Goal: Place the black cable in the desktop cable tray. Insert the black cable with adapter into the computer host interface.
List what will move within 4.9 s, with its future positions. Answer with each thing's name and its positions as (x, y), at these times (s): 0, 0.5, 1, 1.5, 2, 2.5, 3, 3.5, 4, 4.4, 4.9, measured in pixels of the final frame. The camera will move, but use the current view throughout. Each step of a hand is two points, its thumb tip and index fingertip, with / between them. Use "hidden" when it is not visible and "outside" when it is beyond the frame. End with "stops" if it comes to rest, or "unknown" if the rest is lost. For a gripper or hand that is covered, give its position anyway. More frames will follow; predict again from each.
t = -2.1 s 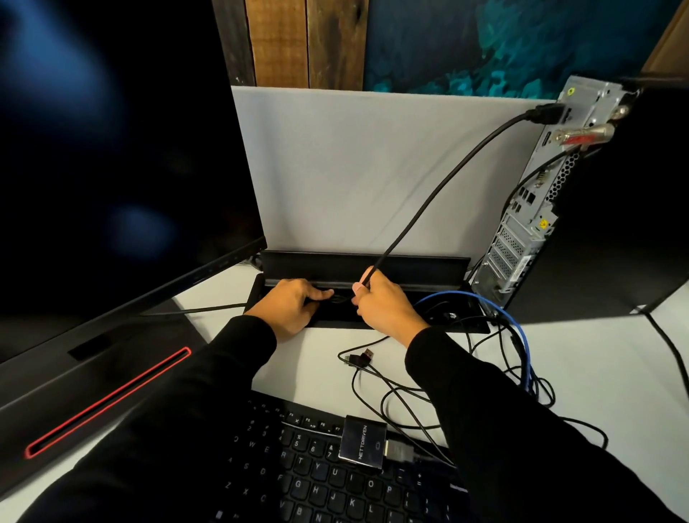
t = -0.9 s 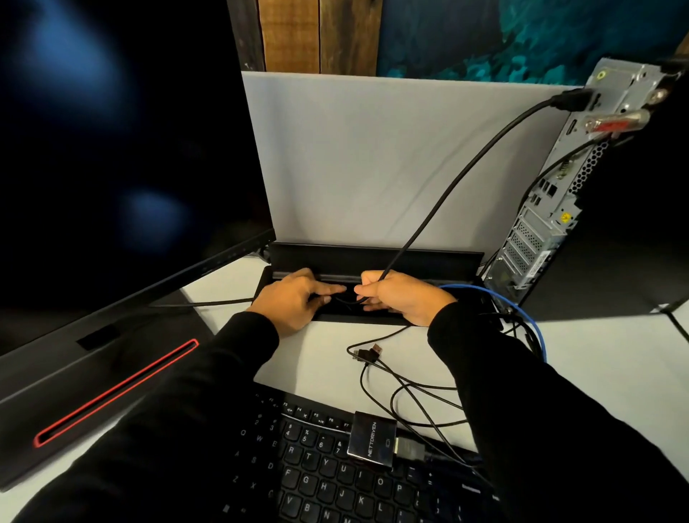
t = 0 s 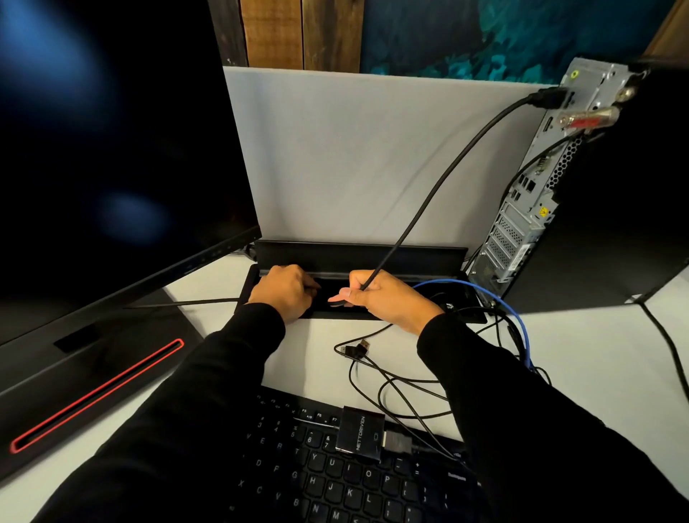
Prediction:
thick black monitor cable: (386, 259) (387, 258) (383, 288) stops
black cable with adapter box: (361, 434) (361, 434) (440, 388) (419, 416) (370, 403) (403, 397) (398, 399) (439, 379) (408, 363) (382, 355) (408, 334)
blue ethernet cable: (515, 315) (515, 315) (515, 315) (515, 315) (527, 390) outside outside (573, 383) (598, 357) (571, 433) (470, 473)
tangle of thin black cables: (407, 390) (407, 390) (407, 390) (407, 390) (407, 390) (407, 390) (407, 390) (491, 361) (496, 375) (476, 402) (522, 374)
left hand: (311, 291)/(321, 287) (329, 285)/(347, 275) (456, 404)/(453, 401) (448, 428)/(421, 425) (405, 422)/(364, 404) (372, 420)/(362, 423) (439, 444)/(430, 348) (435, 397)/(429, 407) (402, 373)/(397, 375) (405, 352)/(406, 333) (407, 353)/(431, 322)
right hand: (340, 290)/(355, 302) (372, 281)/(389, 297) (463, 379)/(458, 362) (481, 427)/(482, 409) (492, 403)/(496, 367) (558, 346)/(552, 331) (539, 342)/(549, 328) (527, 311)/(518, 315) (530, 330)/(513, 295) (464, 344)/(455, 320) (453, 397)/(412, 383)

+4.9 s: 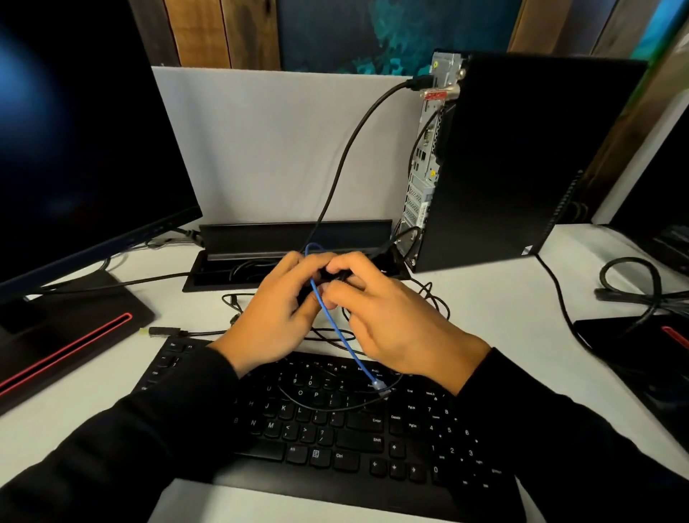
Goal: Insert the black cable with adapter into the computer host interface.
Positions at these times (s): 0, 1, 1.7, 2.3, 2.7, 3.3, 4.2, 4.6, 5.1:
black cable with adapter box: (328, 276) (334, 292) (320, 316) (326, 314) (337, 301) (391, 234) (426, 170) (409, 198) (392, 175)
blue ethernet cable: (319, 297) (332, 302) (328, 314) (322, 321) (318, 316) (280, 340) (308, 303) (318, 299) (318, 299)
tangle of thin black cables: (425, 302) (389, 344) (400, 344) (405, 342) (405, 335) (414, 335) stops
left hand: (326, 289)/(343, 260) (343, 298)/(348, 289) (324, 309)/(341, 302) (334, 337)/(331, 299) (329, 323)/(318, 307) (262, 332)/(303, 325) (307, 239)/(313, 193) (266, 188)/(267, 183) (426, 248)/(426, 221)
right hand: (360, 312)/(326, 305) (358, 283)/(346, 282) (381, 263)/(372, 271) (389, 271)/(376, 275) (395, 257)/(385, 261) (459, 211)/(450, 216) (495, 194)/(481, 206) (480, 211)/(471, 222) (463, 192)/(464, 229)

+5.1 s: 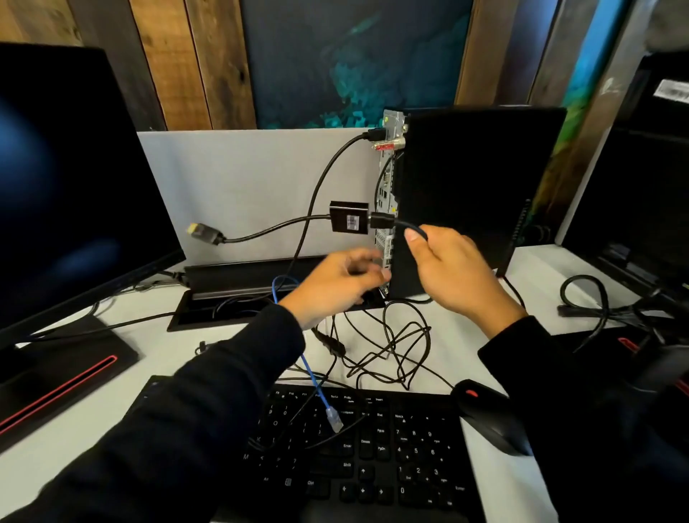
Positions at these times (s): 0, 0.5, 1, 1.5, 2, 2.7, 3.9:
black cable with adapter box: (349, 217) (358, 178) (420, 226) (412, 266) (409, 303) (403, 299) (298, 276)
blue ethernet cable: (305, 362) (308, 290) (237, 311) (219, 375) (228, 364) (252, 350) (294, 417)
black power cord: (334, 346) (339, 348) (287, 364) (256, 365) (266, 366) (252, 344) (272, 405)
left hand: (387, 278)/(387, 254) (394, 292)/(385, 305) (313, 317)/(295, 325) (288, 247)/(288, 264) (305, 284)/(314, 265) (295, 267)/(303, 276) (316, 314)/(321, 317)
right hand: (411, 228)/(416, 260) (437, 188)/(420, 213) (481, 217)/(463, 208) (471, 181)/(454, 244) (430, 193)/(454, 220) (402, 227)/(429, 248) (295, 264)/(277, 267)

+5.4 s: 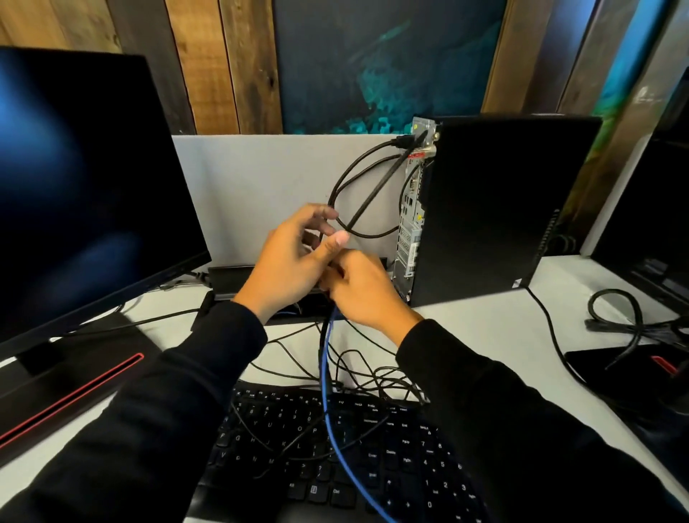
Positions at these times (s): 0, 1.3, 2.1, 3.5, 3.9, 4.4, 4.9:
black cable with adapter box: (377, 192) (411, 216) (435, 287) (456, 292) (465, 298) (460, 304) (400, 297)
blue ethernet cable: (325, 410) (349, 410) stops
black power cord: (325, 377) (390, 380) stops
left hand: (342, 229)/(338, 214) (313, 247)/(309, 263) (326, 272)/(319, 273) (355, 273)/(335, 290) (358, 271)/(355, 301) (380, 239)/(385, 270) (393, 276)/(395, 301)
right hand: (325, 264)/(320, 273) (355, 219)/(337, 226) (546, 210)/(511, 233) (458, 258)/(463, 275) (503, 251)/(505, 279) (412, 308)/(414, 317) (385, 303)/(391, 290)

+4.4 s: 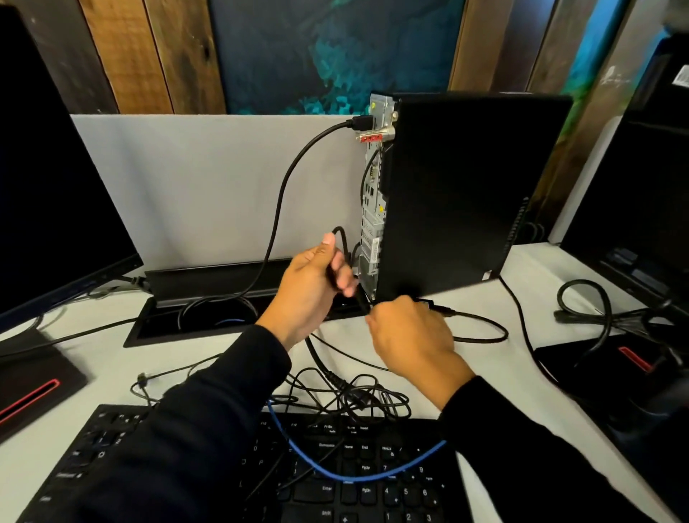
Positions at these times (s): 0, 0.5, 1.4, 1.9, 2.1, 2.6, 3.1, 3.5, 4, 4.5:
black cable with adapter box: (425, 305) (359, 301) (329, 358) (310, 345) (315, 345) (396, 300) (446, 258) (431, 267) (450, 248) (409, 277)
blue ethernet cable: (307, 458) (307, 458) (307, 458) (307, 458) (307, 458) (298, 432) (291, 440) (282, 441) stops
black power cord: (353, 395) (353, 395) (353, 395) (353, 395) (353, 395) (331, 389) (411, 352) (405, 387) (405, 388) (409, 384)
left hand: (334, 236)/(340, 271) (351, 277)/(355, 304) (299, 261)/(310, 294) (281, 252)/(297, 271) (294, 253)/(308, 274) (326, 249)/(316, 271) (335, 285)/(319, 286) (341, 288)/(326, 311) (326, 299)/(344, 295) (320, 279)/(329, 263)
right hand: (374, 311)/(378, 320) (343, 308)/(349, 293) (369, 290)/(359, 247) (327, 342)/(339, 322) (324, 357)/(329, 336) (386, 314)/(393, 290) (433, 267)/(437, 257) (418, 278)/(430, 262) (434, 254)/(448, 245) (395, 287)/(416, 270)

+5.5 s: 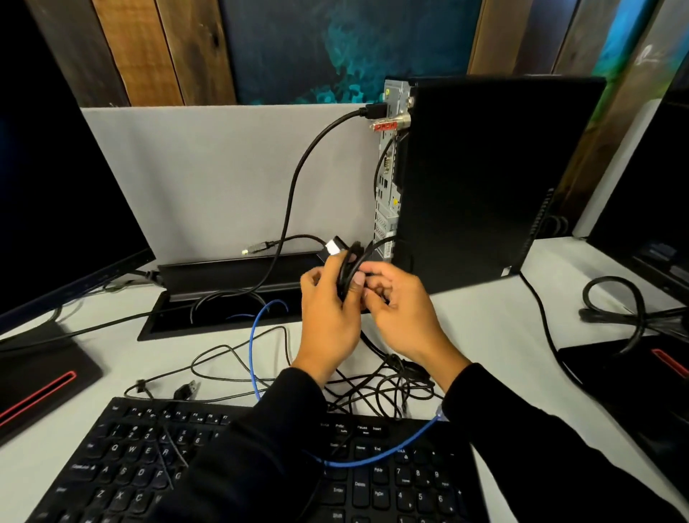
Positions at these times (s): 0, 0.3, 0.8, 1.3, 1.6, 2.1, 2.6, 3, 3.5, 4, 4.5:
black cable with adapter box: (338, 250) (312, 264) (329, 280) (332, 246) (305, 251) (304, 254) (319, 238) (324, 229) (319, 237) (329, 245) (341, 264)
black power cord: (410, 371) (401, 364) (399, 359) (397, 358) (395, 357) (371, 348) stops
left hand: (358, 273)/(354, 252) (343, 288)/(356, 267) (348, 311)/(362, 288) (350, 286)/(341, 262) (331, 275)/(339, 287) (318, 291)/(327, 289) (338, 290)/(335, 279) (333, 268)/(331, 250) (332, 263)/(337, 265) (312, 249)/(334, 253) (331, 277)/(349, 262)
right hand: (366, 291)/(356, 269) (354, 298)/(344, 286) (297, 262)/(311, 244) (325, 213)/(313, 167) (314, 221)/(304, 199) (311, 337)/(328, 252) (329, 267)/(343, 238) (322, 257)/(361, 242) (327, 262)/(355, 231) (340, 258)/(362, 253) (358, 263)/(349, 240)

